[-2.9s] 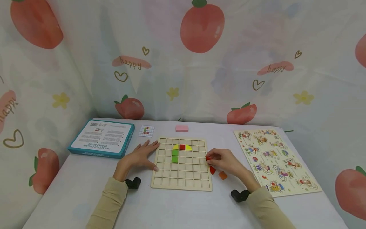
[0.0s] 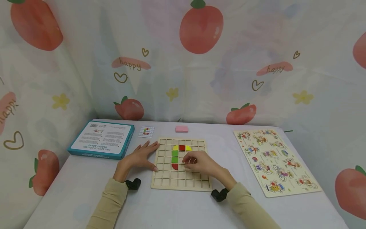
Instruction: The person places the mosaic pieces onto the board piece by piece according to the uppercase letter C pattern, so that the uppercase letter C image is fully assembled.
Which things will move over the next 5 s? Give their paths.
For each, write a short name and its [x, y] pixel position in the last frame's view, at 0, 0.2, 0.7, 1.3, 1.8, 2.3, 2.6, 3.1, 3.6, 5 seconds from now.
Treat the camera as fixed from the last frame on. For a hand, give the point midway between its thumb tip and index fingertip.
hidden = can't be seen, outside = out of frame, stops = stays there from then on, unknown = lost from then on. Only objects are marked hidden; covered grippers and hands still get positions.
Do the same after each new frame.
orange square mosaic piece: [223, 175] [223, 175] [223, 175] [223, 175] [223, 177] [224, 177] [222, 173] [211, 168] [199, 166] [181, 167]
right hand: [191, 164] [197, 165] [214, 168] [229, 174] [228, 176] [228, 177] [227, 172] [218, 168] [205, 166] [188, 168]

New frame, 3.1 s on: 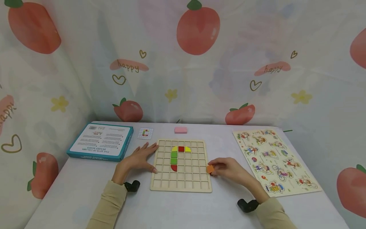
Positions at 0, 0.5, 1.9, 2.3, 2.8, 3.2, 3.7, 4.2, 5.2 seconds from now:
orange square mosaic piece: [210, 169] [198, 167] [180, 168] stops
red quarter-circle mosaic piece: [212, 172] [212, 172] hidden hidden hidden [211, 171] [212, 170] [211, 169] [190, 168]
right hand: [217, 168] [204, 166] [187, 169] [193, 167] [208, 166] [217, 168] [217, 170] [216, 170] [197, 166]

